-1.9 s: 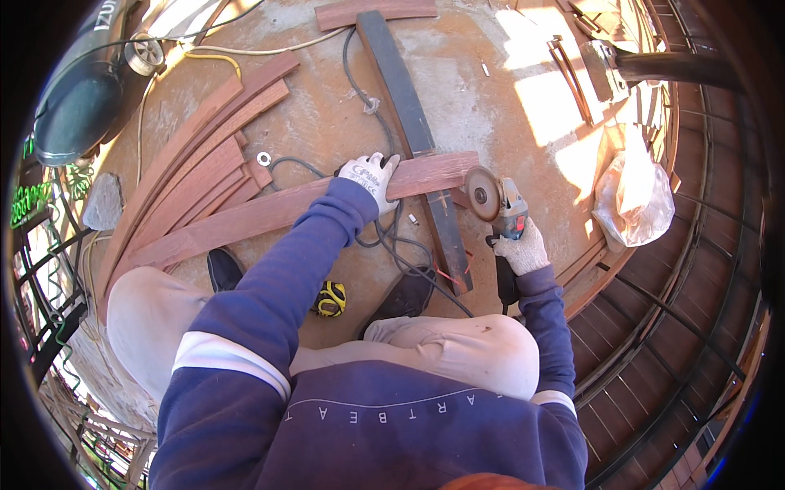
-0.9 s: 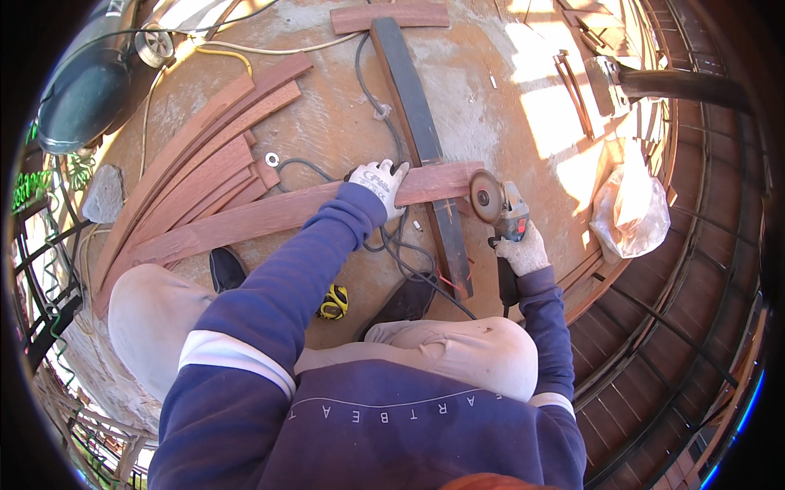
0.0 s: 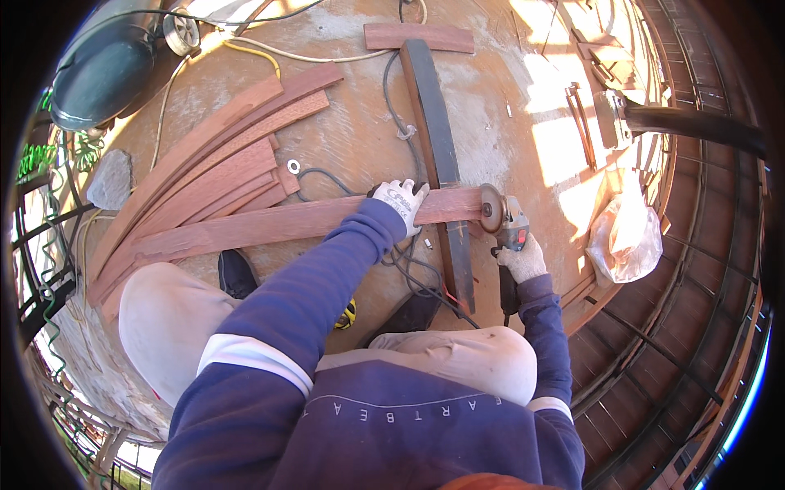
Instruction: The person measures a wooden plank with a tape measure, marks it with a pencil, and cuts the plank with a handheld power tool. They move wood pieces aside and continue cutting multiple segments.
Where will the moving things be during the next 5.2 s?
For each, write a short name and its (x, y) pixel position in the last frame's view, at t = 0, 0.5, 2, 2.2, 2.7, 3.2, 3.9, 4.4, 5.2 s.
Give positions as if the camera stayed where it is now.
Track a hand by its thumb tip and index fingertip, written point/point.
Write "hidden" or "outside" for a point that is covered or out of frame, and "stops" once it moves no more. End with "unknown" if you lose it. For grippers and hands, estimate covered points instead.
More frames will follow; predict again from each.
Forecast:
angle grinder: (510, 230) (526, 247) (521, 257) (516, 252) (511, 249) (512, 249) (513, 240) stops
long reddish wooden plank: (304, 219) (263, 186) (165, 137) stops
long reddish wooden plank: (194, 196) (194, 196) (326, 216) (323, 215) (322, 214) (320, 214) (314, 214) (306, 216) (303, 215)
left hand: (415, 222)/(421, 185) (389, 177)/(394, 128) (427, 223)/(428, 170) (414, 219)/(414, 176) (414, 216)/(415, 179) (414, 217)/(416, 179) (417, 218)/(418, 181) stops
right hand: (497, 253)/(507, 237) (514, 266)/(522, 248) (503, 278)/(514, 262) (501, 277)/(511, 256) (498, 272)/(508, 253) (499, 271)/(508, 251) (500, 262)/(508, 244) (500, 253)/(510, 236) (499, 259)/(509, 243)

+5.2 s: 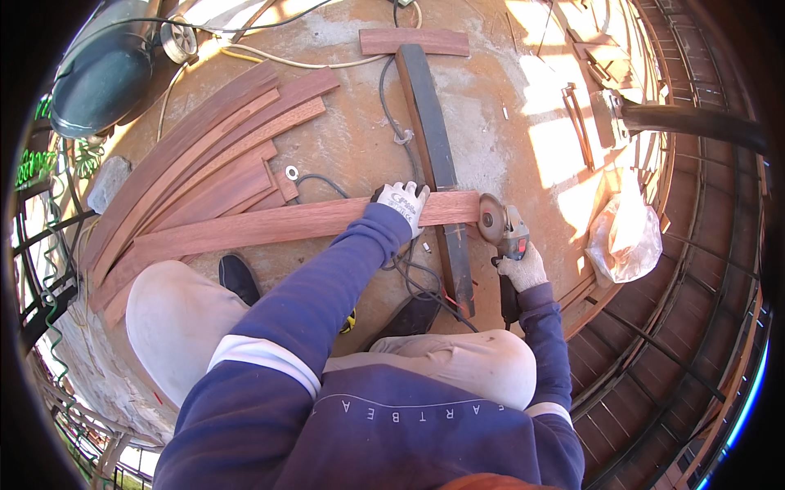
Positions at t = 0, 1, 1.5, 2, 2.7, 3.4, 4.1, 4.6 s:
angle grinder: (512, 239) (507, 242) (515, 247) (523, 262) (515, 257) (514, 257) (516, 247) (515, 241)
long reddish wooden plank: (303, 220) (171, 173) (178, 160) stops
long reddish wooden plank: (202, 203) (202, 203) (182, 225) (319, 224) (324, 222) (322, 222) (315, 222) (312, 221)
left hand: (418, 221)/(420, 187) (241, 145)/(223, 97) (272, 196)/(260, 154) (418, 235)/(425, 186) (409, 224)/(418, 188) stops
right hand: (498, 262)/(508, 245) (498, 267)/(504, 247) (500, 271)/(510, 253) (503, 286)/(514, 269) (501, 281)/(510, 262) (501, 280)/(510, 261) (500, 268)/(512, 253) (502, 262)/(513, 249)

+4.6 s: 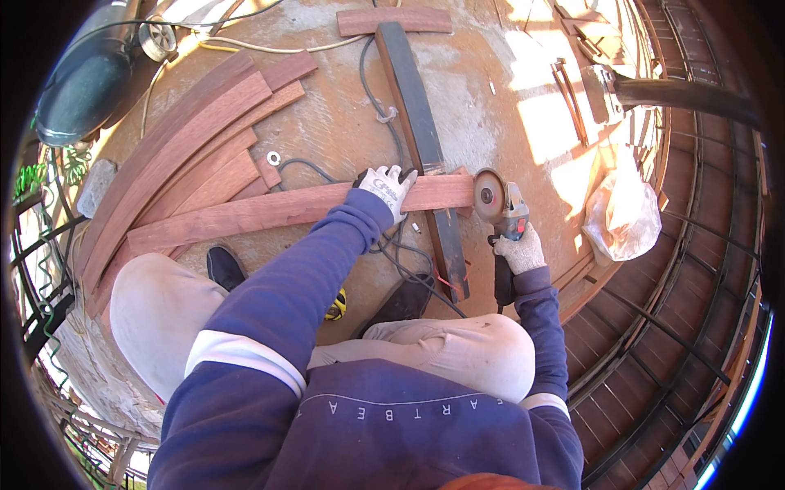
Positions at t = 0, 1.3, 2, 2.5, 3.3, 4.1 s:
angle grinder: (509, 219) (509, 222) (509, 220) (521, 219) (515, 220) (513, 237)
long reddish wooden plank: (296, 206) (295, 205) (294, 207) (190, 165) (146, 166) (146, 166)
long reddish wooden plank: (196, 195) (196, 195) (196, 195) (196, 195) (192, 215) (302, 214)
left hand: (401, 208)/(408, 171) (403, 209)/(412, 171) (404, 211)/(412, 173) (277, 136)/(277, 84) (293, 188)/(279, 137) (411, 211)/(419, 169)
right hand: (495, 242)/(507, 228) (493, 245)/(505, 228) (498, 243)/(508, 228) (509, 240)/(516, 224) (499, 243)/(509, 228) (498, 262)/(507, 239)

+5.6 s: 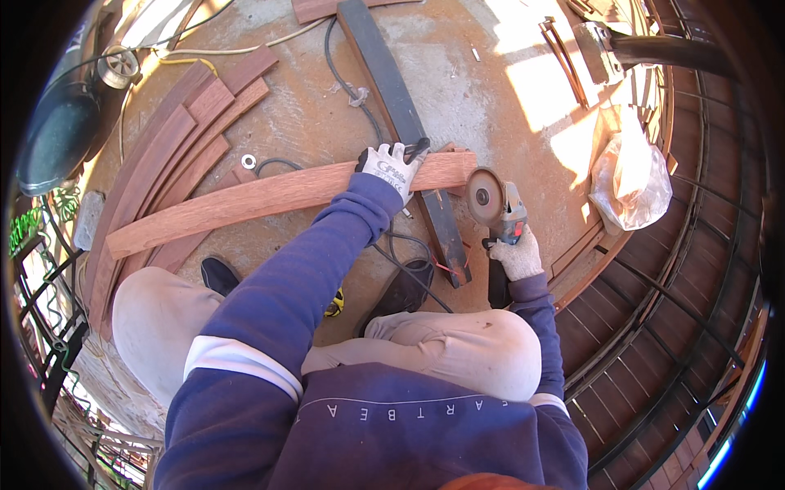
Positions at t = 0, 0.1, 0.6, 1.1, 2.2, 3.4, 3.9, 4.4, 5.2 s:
angle grinder: (507, 219) (506, 219) (506, 218) (506, 211) (513, 203) (533, 239) (529, 220) (527, 212) (518, 235)
long reddish wooden plank: (282, 192) (282, 193) (280, 193) (278, 193) (273, 195) (215, 181) (117, 185) (141, 165) (141, 165)
long reddish wooden plank: (182, 249) (182, 249) (182, 249) (182, 249) (182, 249) (182, 249) (182, 249) (181, 240) (315, 216)
left hand: (405, 188)/(418, 150) (405, 189)/(418, 149) (406, 189)/(419, 148) (407, 188)/(420, 149) (414, 189)/(426, 153) (254, 198)/(265, 131) (131, 199)/(113, 161) (195, 255)/(175, 221) (361, 219)/(368, 164)
right hand: (490, 247)/(502, 227) (490, 246)/(502, 226) (489, 244)/(502, 225) (489, 238)/(502, 218) (497, 225)/(507, 208) (520, 254)/(526, 240) (515, 239)/(517, 227) (508, 232)/(518, 216) (500, 254)/(513, 234)

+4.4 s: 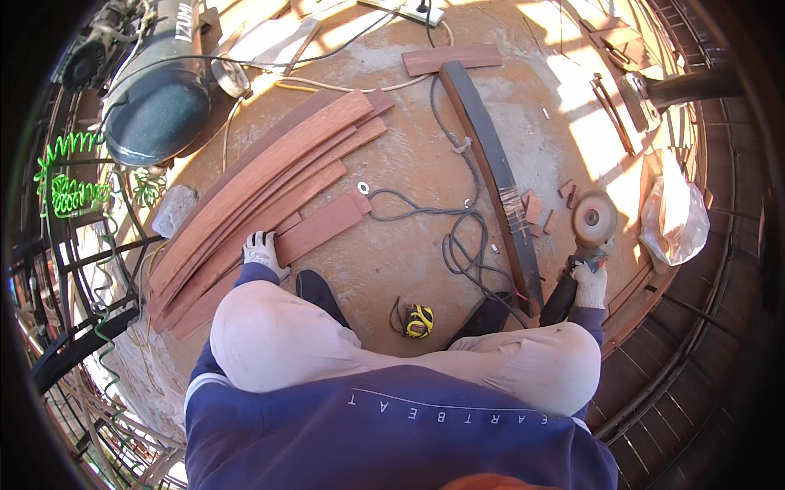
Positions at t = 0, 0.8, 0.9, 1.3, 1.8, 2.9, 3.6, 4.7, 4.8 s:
angle grinder: (589, 249) (582, 269) (579, 269) (580, 263) (648, 272) (578, 266) (575, 265) (574, 258) (575, 258)
long reddish wooden plank: (280, 249) (418, 242) (417, 245) (404, 244) (398, 239) (386, 210) (382, 211) stops
left hand: (284, 269)/(270, 233) (455, 251)/(461, 205) (456, 253)/(464, 208) (471, 254)/(480, 212) (500, 234)/(505, 193) (484, 231)/(487, 197) stops
right hand: (574, 266)/(581, 253) (567, 286)/(577, 269) (565, 287)/(575, 270) (574, 286)/(582, 269) (631, 280)/(633, 269) (564, 286)/(574, 271) (563, 286)/(572, 274) (563, 280)/(569, 269) (563, 279)/(569, 267)

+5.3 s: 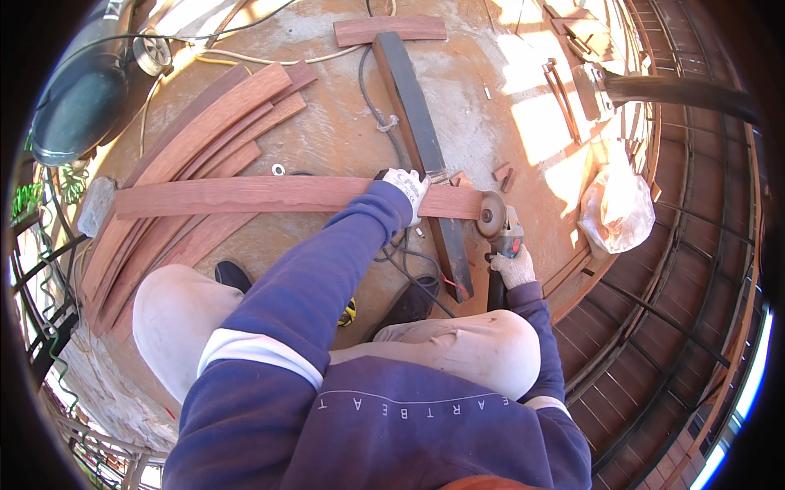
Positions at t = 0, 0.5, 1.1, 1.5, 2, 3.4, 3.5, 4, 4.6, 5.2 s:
angle grinder: (505, 236) (513, 234) (526, 228) (532, 228) (530, 238) (511, 208) (510, 208) (510, 207) (508, 194) (504, 204)
long reddish wooden plank: (296, 194) (289, 188) (133, 194) (129, 200) stops
long reddish wooden plank: (202, 239) (202, 239) (202, 239) (180, 257) (194, 223) (313, 217) (312, 218) (309, 219) (305, 220) (300, 225)
left hand: (415, 216)/(419, 180) (417, 216)/(424, 180) (207, 174)/(196, 123) (244, 238)/(222, 201) (256, 227)/(236, 171) (417, 203)/(406, 167) stops
right hand: (493, 259)/(499, 246) (505, 254)/(509, 241) (512, 246)/(518, 235) (517, 247)/(523, 234) (516, 257)/(524, 244) (501, 234)/(508, 211) (501, 235)/(508, 212) (501, 235)/(507, 212) (494, 221)/(504, 201) (498, 230)/(504, 211)

